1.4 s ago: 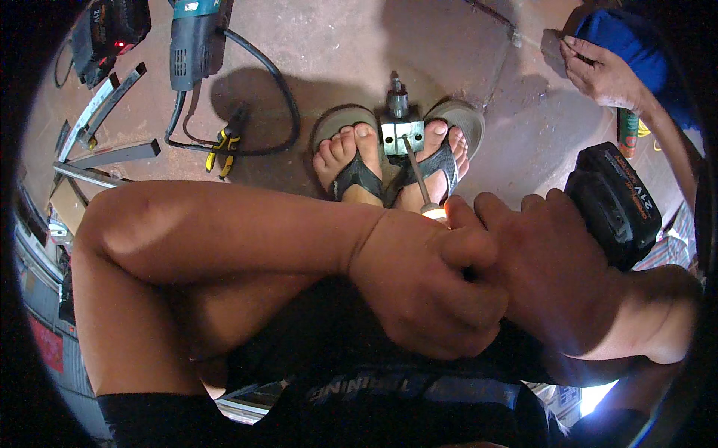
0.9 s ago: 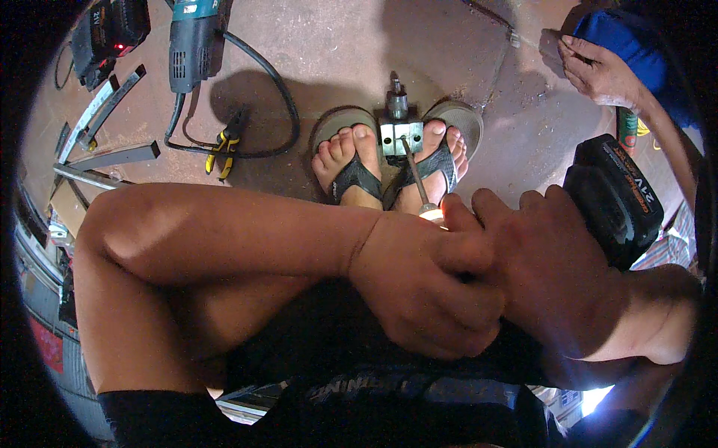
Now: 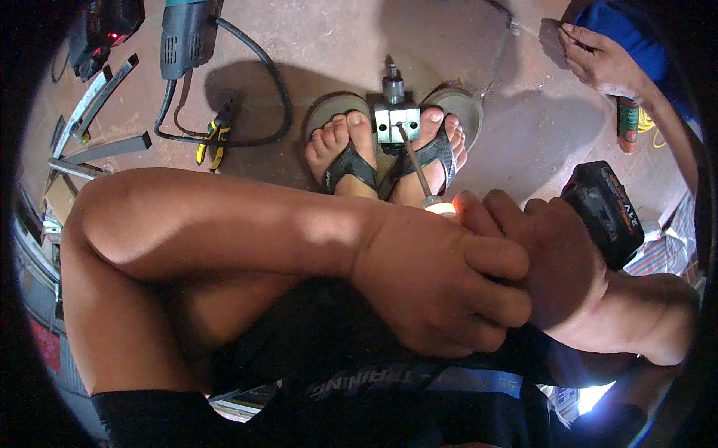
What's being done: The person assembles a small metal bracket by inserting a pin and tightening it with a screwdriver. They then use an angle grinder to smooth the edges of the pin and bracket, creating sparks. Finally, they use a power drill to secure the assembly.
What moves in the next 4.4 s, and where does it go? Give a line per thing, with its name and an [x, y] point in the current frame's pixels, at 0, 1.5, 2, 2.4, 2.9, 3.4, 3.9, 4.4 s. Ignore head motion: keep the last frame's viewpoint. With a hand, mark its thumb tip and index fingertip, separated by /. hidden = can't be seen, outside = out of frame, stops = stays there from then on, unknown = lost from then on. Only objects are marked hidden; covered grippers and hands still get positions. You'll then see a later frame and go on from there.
black cordless power drill: [595, 215] [569, 201] [563, 205] [572, 208] [564, 207] [562, 211] stops
left hand: [442, 329]/[449, 322] [421, 165]/[426, 210] [415, 165]/[404, 205] [444, 163]/[415, 202] [435, 168]/[403, 197] [440, 180]/[406, 201] stops
right hand: [483, 256]/[472, 206] [437, 209]/[426, 179] [424, 207]/[423, 175] [436, 206]/[441, 178] [424, 195]/[430, 179] [431, 206]/[425, 178] stops

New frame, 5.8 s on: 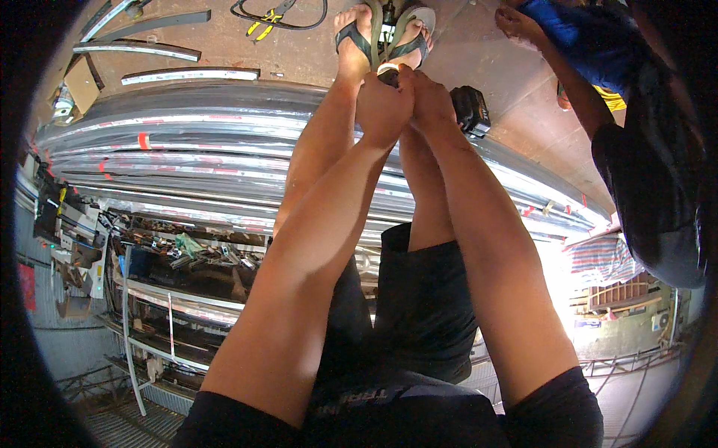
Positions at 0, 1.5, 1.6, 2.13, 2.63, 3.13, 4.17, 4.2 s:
black cordless power drill: [467, 111] [412, 78] [411, 84] [476, 105] [417, 115] [422, 106] stops
left hand: [404, 74]/[382, 84] [405, 52]/[400, 63] [407, 58]/[397, 73] [415, 66]/[397, 72] [395, 74]/[404, 81] [390, 63]/[404, 66] [399, 74]/[398, 72] [399, 73]/[396, 70]
right hand: [399, 90]/[398, 68] [397, 80]/[406, 65] [397, 83]/[403, 69] [408, 90]/[410, 72] [416, 120]/[407, 87] [413, 117]/[413, 76] [427, 98]/[416, 71] [429, 94]/[416, 69]

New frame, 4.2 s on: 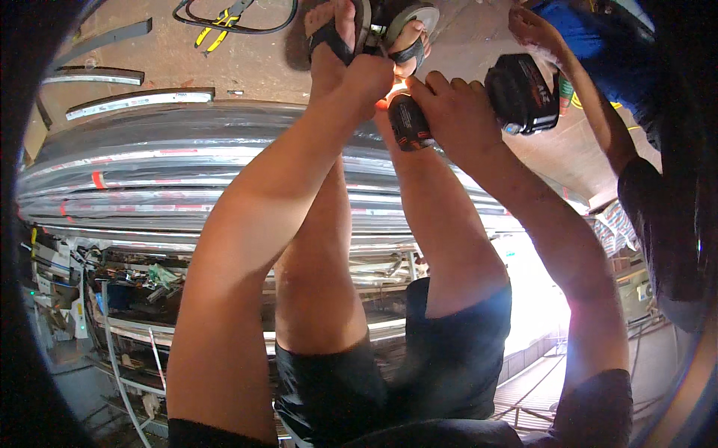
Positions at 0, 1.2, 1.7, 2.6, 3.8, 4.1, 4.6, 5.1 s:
black cordless power drill: [417, 119] [510, 46] [503, 44] [484, 57] [495, 59] [495, 59] [492, 54] [491, 45]
left hand: [383, 81]/[379, 78] [388, 76]/[408, 90] [380, 70]/[400, 86] [372, 81]/[392, 80] [374, 79]/[393, 93] [374, 80]/[390, 95] [368, 72]/[392, 87] [377, 81]/[397, 86]
right hand: [430, 113]/[416, 82] [416, 89]/[412, 76] [417, 87]/[418, 79] [395, 87]/[397, 87] [401, 89]/[400, 75] [404, 90]/[404, 80] [401, 86]/[404, 81] [404, 83]/[407, 82]

